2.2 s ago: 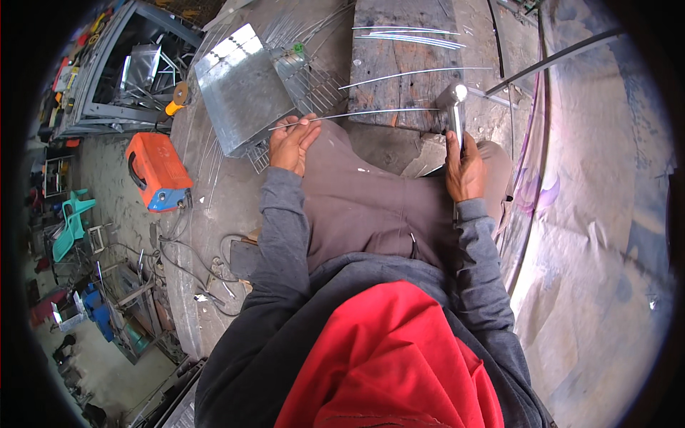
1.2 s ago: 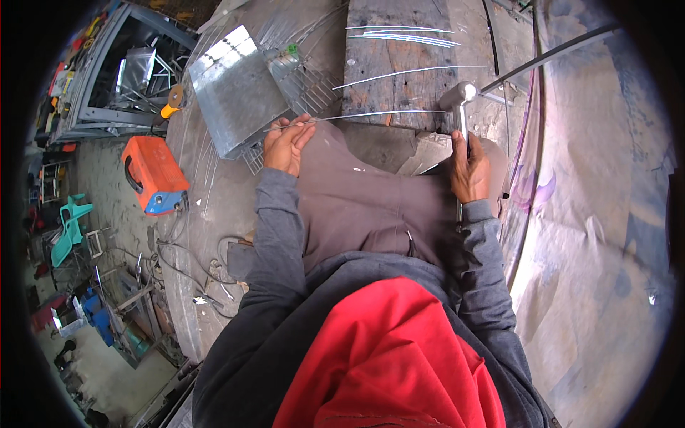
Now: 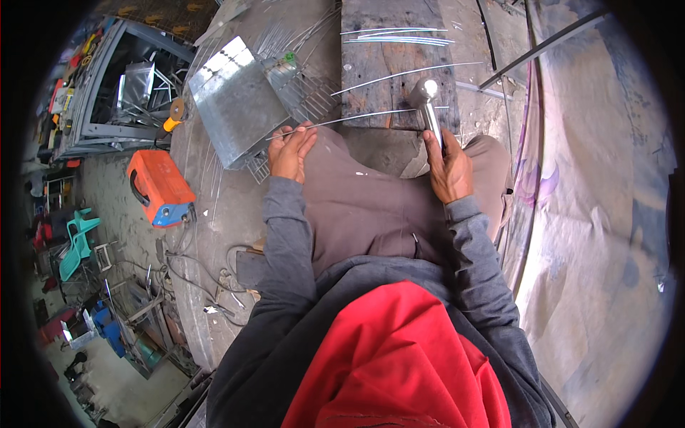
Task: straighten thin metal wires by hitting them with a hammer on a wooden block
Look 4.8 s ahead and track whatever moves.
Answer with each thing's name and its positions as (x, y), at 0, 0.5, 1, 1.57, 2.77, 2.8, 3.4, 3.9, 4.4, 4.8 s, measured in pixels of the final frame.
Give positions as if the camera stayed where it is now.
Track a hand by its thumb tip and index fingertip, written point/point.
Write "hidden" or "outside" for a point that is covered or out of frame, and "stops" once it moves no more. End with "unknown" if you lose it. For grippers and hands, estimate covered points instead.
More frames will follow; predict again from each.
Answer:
steel hammer: (432, 121) (429, 120) (424, 119) (445, 118) (421, 113) (420, 113) (444, 140) (454, 144) (460, 130) (458, 128)
thin metal wire: (360, 116) (359, 116) (368, 111) (375, 109) (372, 106) (372, 106) (360, 105) (470, 158) (489, 149) (490, 147)
left hand: (302, 130)/(291, 127) (305, 127)/(295, 127) (315, 117)/(304, 120) (323, 112)/(313, 116) (322, 110)/(316, 116) (321, 111)/(316, 116) (303, 114)/(299, 121) (480, 175)/(468, 168) (498, 169)/(476, 145) (493, 164)/(471, 139)
right hand: (428, 137)/(434, 136) (425, 136)/(432, 134) (420, 134)/(426, 131) (436, 132)/(442, 130) (417, 130)/(423, 129) (417, 130)/(423, 128) (439, 154)/(441, 151) (449, 162)/(443, 162) stops

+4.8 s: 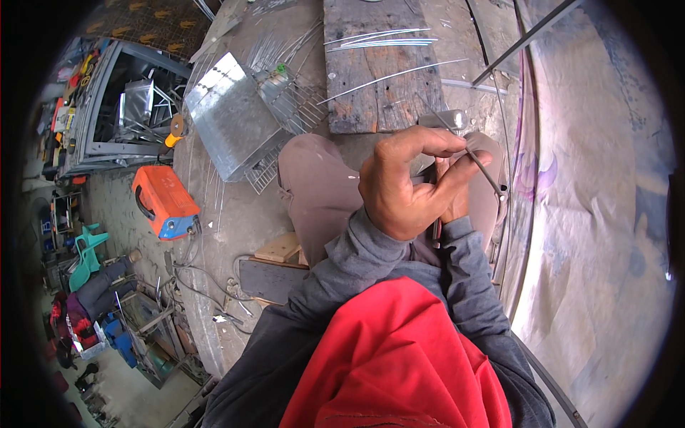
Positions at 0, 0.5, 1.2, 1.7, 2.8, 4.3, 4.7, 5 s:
steel hammer: (445, 126) (446, 127) (441, 149) (442, 147) (437, 110) (367, 120) (443, 152) (443, 135)
thin metal wire: (461, 142) (457, 146) (332, 108) (351, 106) (352, 108) (352, 109) (348, 115) (448, 143)
left hand: (469, 159)/(437, 136) (461, 154)/(447, 138) (265, 129)/(259, 131) (290, 125)/(285, 125) (293, 122)/(290, 125) (294, 122)/(291, 125) (314, 133)/(300, 132) (464, 165)/(456, 154)
right hand: (441, 160)/(436, 161) (439, 160)/(436, 160) (440, 157)/(432, 168) (441, 154)/(434, 169) (433, 118)/(439, 122) (366, 134)/(378, 137) (435, 164)/(438, 163) (442, 171)/(445, 163)

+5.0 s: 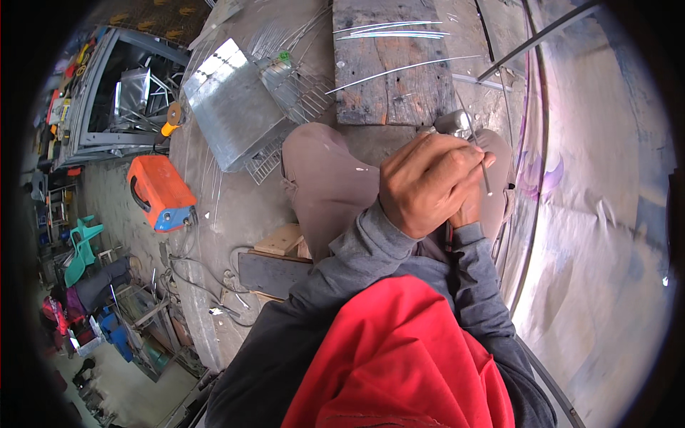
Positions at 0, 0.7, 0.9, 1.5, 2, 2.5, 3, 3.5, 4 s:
steel hammer: (457, 131) (467, 141) (468, 138) (469, 136) (468, 137) (465, 151) (450, 132) (424, 101) (423, 113)
thin metal wire: (475, 142) (498, 145) (497, 143) (503, 143) (502, 142) (345, 92) (360, 101) stops
left hand: (489, 166)/(485, 155) (505, 176)/(503, 171) (502, 169)/(496, 161) (507, 163)/(497, 159) (508, 162)/(501, 158) (295, 104)/(285, 105) (297, 116)/(293, 119) (297, 115)/(295, 120) (292, 117)/(289, 122)
right hand: (455, 167)/(458, 159) (447, 167)/(455, 157) (464, 158)/(453, 160) (463, 161)/(453, 166) (465, 160)/(454, 158) (464, 157)/(453, 168) (448, 146)/(446, 146) (420, 116)/(426, 113) (422, 129)/(428, 123)

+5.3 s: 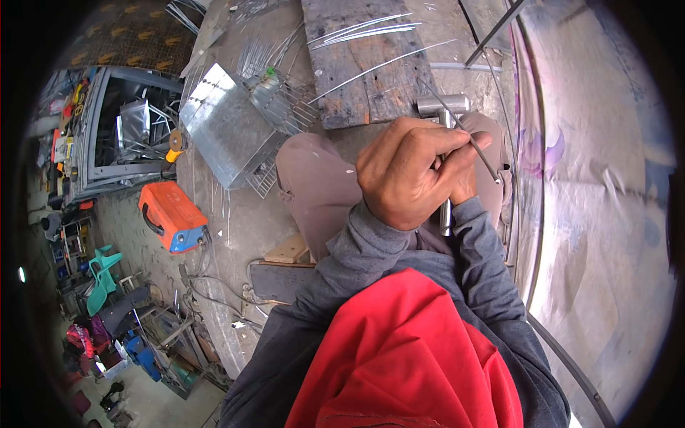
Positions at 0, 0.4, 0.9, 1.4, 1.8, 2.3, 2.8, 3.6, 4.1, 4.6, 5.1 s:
steel hammer: (445, 122) (444, 132) (441, 127) (402, 100) (404, 101) (447, 119) (447, 121) (447, 118) (448, 118) (448, 116) (449, 126)
thin metal wire: (458, 123) (322, 119) (340, 113) (339, 113) (336, 115) (425, 121) (431, 113) (432, 107) (429, 105) (424, 104) (318, 68)
left hand: (471, 142)/(456, 136) (298, 133)/(281, 135) (282, 141)/(280, 145) (283, 140)/(284, 144) (282, 141)/(283, 146) (434, 143)/(419, 141) (435, 120)/(421, 119) (445, 114)/(410, 101) (447, 109)/(407, 90) (451, 106)/(408, 92) (229, 106)/(243, 108)
right hand: (447, 139)/(437, 145) (447, 136)/(434, 141) (437, 134)/(432, 141) (400, 116)/(412, 104) (405, 117)/(415, 109) (449, 129)/(438, 137) (453, 129)/(439, 132) (453, 130)/(441, 136) (454, 130)/(441, 136) (454, 128)/(442, 141) (452, 127)/(440, 132)

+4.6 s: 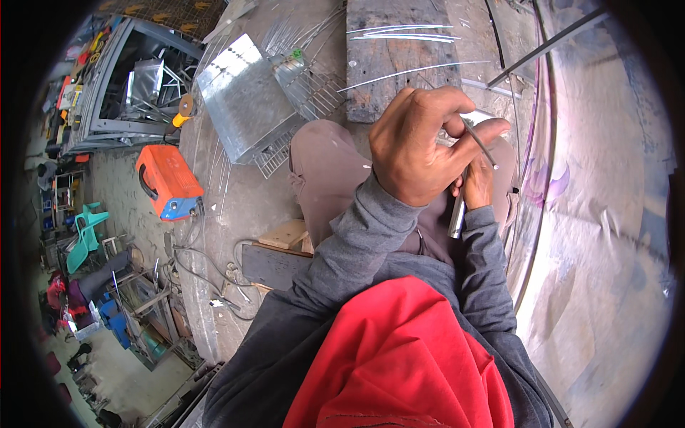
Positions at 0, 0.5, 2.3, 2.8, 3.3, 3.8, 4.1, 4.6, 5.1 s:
thin metal wire: (460, 118) (366, 57) (391, 45) stops
thin metal wire: (413, 70) (413, 70) (393, 100) (453, 142) (480, 136) (343, 70) (346, 88) (363, 106) (370, 116)
left hand: (492, 127)/(463, 105) (262, 76)/(274, 82) (337, 122)/(331, 117) (458, 182)/(459, 167) (483, 166)/(495, 154) (282, 83)/(267, 75) (266, 118)/(266, 116) (292, 133)/(292, 132) (298, 133)/(297, 131)

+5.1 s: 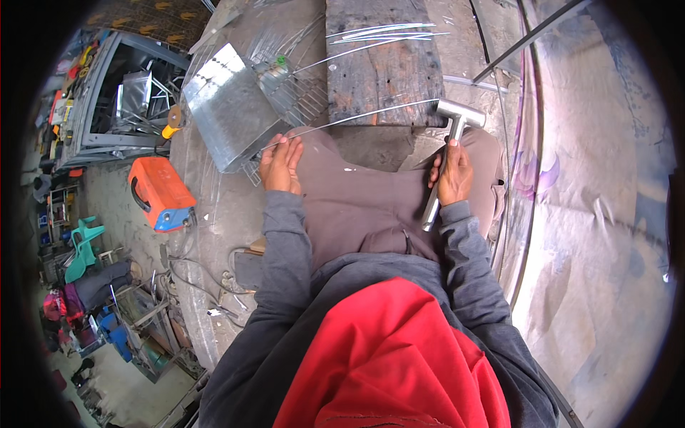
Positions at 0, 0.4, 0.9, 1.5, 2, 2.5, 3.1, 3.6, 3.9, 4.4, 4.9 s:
steel hammer: (454, 139) (449, 138) (444, 128) (456, 110) (436, 112) (435, 106) (435, 115) (434, 114) (440, 130) (441, 135) (443, 111)
thin metal wire: (351, 118) (351, 116) (349, 114) (352, 113) (350, 116) (359, 110) (365, 111) (369, 111) (371, 109) (379, 100) (386, 101)
left hand: (283, 139)/(282, 137) (285, 138)/(283, 139) (286, 134)/(284, 139) (285, 133)/(284, 138) (287, 133)/(286, 137) (295, 123)/(295, 127) (302, 120)/(301, 124) (307, 118)/(309, 122) (310, 114)/(312, 118) (323, 105)/(319, 107) (326, 104)/(323, 107)
right hand: (455, 140)/(440, 151) (442, 145)/(444, 147) (441, 137)/(437, 151) (452, 117)/(449, 135) (431, 120)/(437, 133) (430, 118)/(430, 132) (428, 125)/(433, 132) (429, 126)/(433, 138) (434, 138)/(438, 147) (435, 142)/(437, 149) (438, 118)/(439, 132)

